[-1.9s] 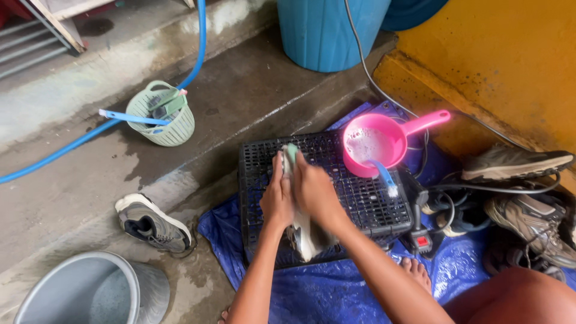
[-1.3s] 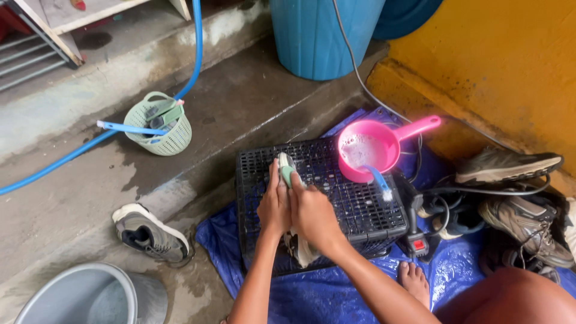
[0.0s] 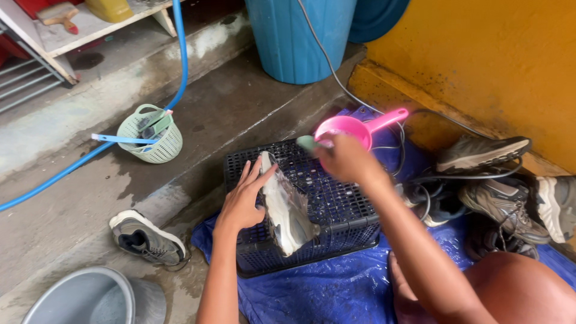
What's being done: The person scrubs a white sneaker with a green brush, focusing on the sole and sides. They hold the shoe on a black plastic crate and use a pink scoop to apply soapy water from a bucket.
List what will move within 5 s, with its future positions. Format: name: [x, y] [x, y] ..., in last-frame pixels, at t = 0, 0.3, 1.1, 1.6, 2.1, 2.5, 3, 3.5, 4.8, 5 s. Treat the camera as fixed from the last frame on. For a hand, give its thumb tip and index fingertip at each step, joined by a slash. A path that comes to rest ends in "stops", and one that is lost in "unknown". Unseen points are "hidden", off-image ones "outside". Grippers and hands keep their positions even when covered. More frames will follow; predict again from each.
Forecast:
grey sneaker with white sole: [286, 209] [283, 209] [262, 184] [267, 193] [262, 190] [260, 189] [260, 187] [262, 188] [274, 182] [272, 186]
green scrub brush: [313, 145] [281, 172] [286, 171] [286, 172] [294, 161] [269, 169] [272, 163] [270, 166] [293, 175] [281, 159]
left hand: [258, 209]/[277, 165] [258, 213]/[265, 177] [269, 195]/[248, 203] [287, 205]/[269, 171] [283, 192]/[268, 170] [297, 228]/[258, 164] [293, 224]/[256, 162] [289, 226]/[258, 161] [291, 205]/[267, 158] [309, 217]/[272, 155]
right hand: [313, 153]/[316, 147] [279, 184]/[284, 170] [288, 178]/[288, 170] [282, 183]/[287, 169] [299, 166]/[294, 159] [274, 183]/[274, 166] [279, 177]/[281, 157] [274, 184]/[276, 160] [303, 201]/[300, 172] [287, 175]/[287, 154]

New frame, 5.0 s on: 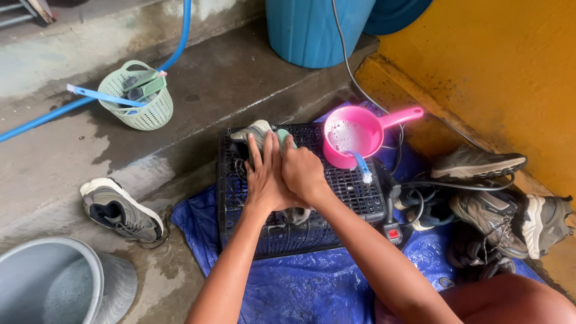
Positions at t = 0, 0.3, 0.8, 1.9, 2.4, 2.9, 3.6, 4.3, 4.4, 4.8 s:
green scrub brush: [284, 141] [299, 158] [288, 161] [278, 140] [278, 143] [274, 140] [284, 152] [287, 160] [274, 140] [289, 157]
left hand: [310, 207]/[277, 136] [304, 204]/[273, 138] [292, 206]/[262, 142] [294, 211]/[266, 140] [289, 208]/[263, 141] [295, 212]/[265, 140] [286, 205]/[261, 142] [290, 199]/[264, 140] [295, 204]/[267, 139] [290, 202]/[263, 141]
right hand: [289, 159]/[291, 137] [294, 192]/[307, 157] [291, 201]/[296, 160] [266, 155]/[285, 138] [259, 150]/[283, 142] [265, 153]/[278, 134] [289, 176]/[291, 152] [292, 187]/[293, 158] [269, 156]/[279, 137] [291, 182]/[296, 156]

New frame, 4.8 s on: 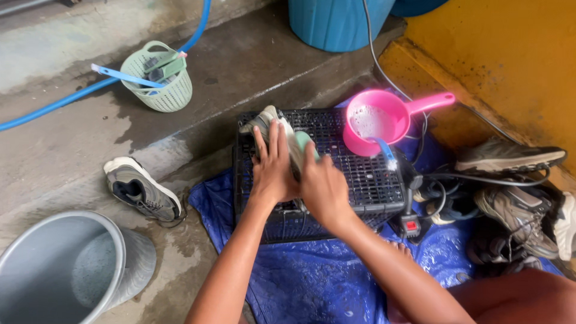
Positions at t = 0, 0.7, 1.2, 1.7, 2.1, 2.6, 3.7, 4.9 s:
green scrub brush: [305, 144] [298, 131] [297, 133] [289, 124] [289, 129] [287, 130] [284, 117] [301, 143]
left hand: [305, 190]/[279, 127] [318, 199]/[279, 126] [319, 202]/[279, 127] [321, 203]/[279, 127] [320, 200]/[281, 129] [313, 199]/[281, 129] [323, 204]/[280, 127] [313, 203]/[277, 128]
right hand: [307, 170]/[312, 143] [301, 152]/[305, 129] [299, 155]/[307, 133] [296, 139]/[294, 121] [292, 150]/[293, 128] [294, 155]/[294, 127] [290, 132]/[289, 115] [296, 183]/[310, 145]

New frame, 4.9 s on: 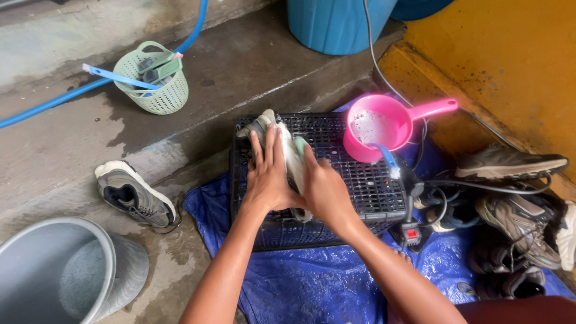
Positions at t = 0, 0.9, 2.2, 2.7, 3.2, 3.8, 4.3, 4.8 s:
green scrub brush: [301, 148] [283, 122] [292, 133] [287, 135] [299, 147] [292, 135] [287, 123] [289, 127]
right hand: [295, 189]/[310, 150] [277, 140]/[286, 116] [296, 154]/[293, 128] [289, 158]/[288, 130] [305, 170]/[307, 144] [296, 156]/[300, 131] [284, 140]/[296, 120] [289, 142]/[298, 125]

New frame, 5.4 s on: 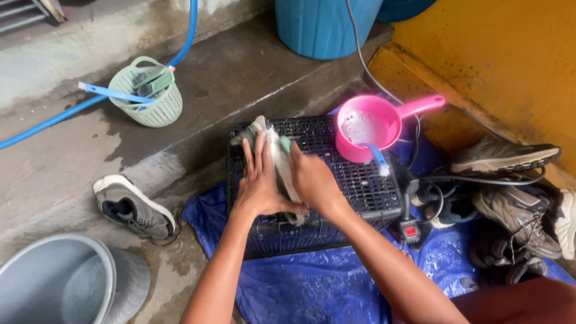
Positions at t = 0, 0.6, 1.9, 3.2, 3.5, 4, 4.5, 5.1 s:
green scrub brush: [287, 146] [286, 145] [282, 152] [295, 155] [272, 141] [278, 134] [275, 129] [277, 149]
left hand: [309, 216]/[265, 139] [308, 218]/[264, 139] [294, 209]/[267, 137] [287, 189]/[258, 133] [287, 189]/[257, 133] [288, 191]/[258, 136] [290, 192]/[261, 136] [295, 192]/[256, 136]
right hand: [291, 159]/[293, 144] [291, 158]/[288, 143] [293, 142]/[301, 157] [306, 147]/[315, 165] [284, 138]/[297, 153] [292, 129]/[300, 145] [289, 124]/[298, 138] [293, 153]/[303, 161]

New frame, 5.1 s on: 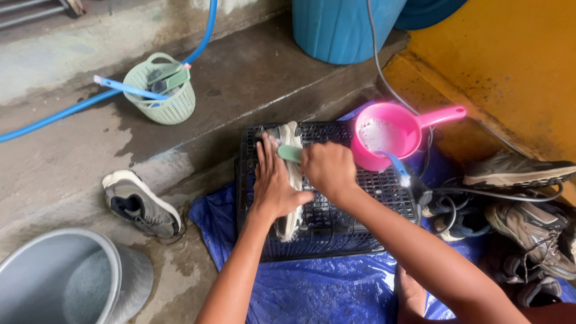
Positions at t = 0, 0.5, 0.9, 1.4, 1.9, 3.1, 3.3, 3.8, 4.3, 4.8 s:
grey sneaker with white sole: [291, 178] [287, 179] [287, 178] [289, 178] [288, 180] [294, 161] [300, 150] [316, 148] [327, 144] [306, 140]
green scrub brush: [292, 154] [286, 162] [286, 124] [293, 137] [299, 167] [375, 131] [378, 106] [360, 119] [405, 109] [358, 118]
left hand: [311, 199]/[272, 140] [305, 195]/[268, 141] [305, 195]/[269, 140] [308, 196]/[271, 140] [307, 196]/[271, 140] [274, 142]/[276, 96] [277, 136]/[282, 91] [278, 145]/[305, 96] [297, 124]/[302, 107] [322, 165]/[300, 92]
right hand: [308, 159]/[318, 167] [301, 170]/[313, 173] [298, 118]/[307, 131] [304, 131]/[317, 145] [314, 163]/[326, 180] [384, 134]/[387, 134] [390, 116]/[392, 113] [328, 136]/[342, 125] [380, 114]/[359, 112] [378, 125]/[323, 124]

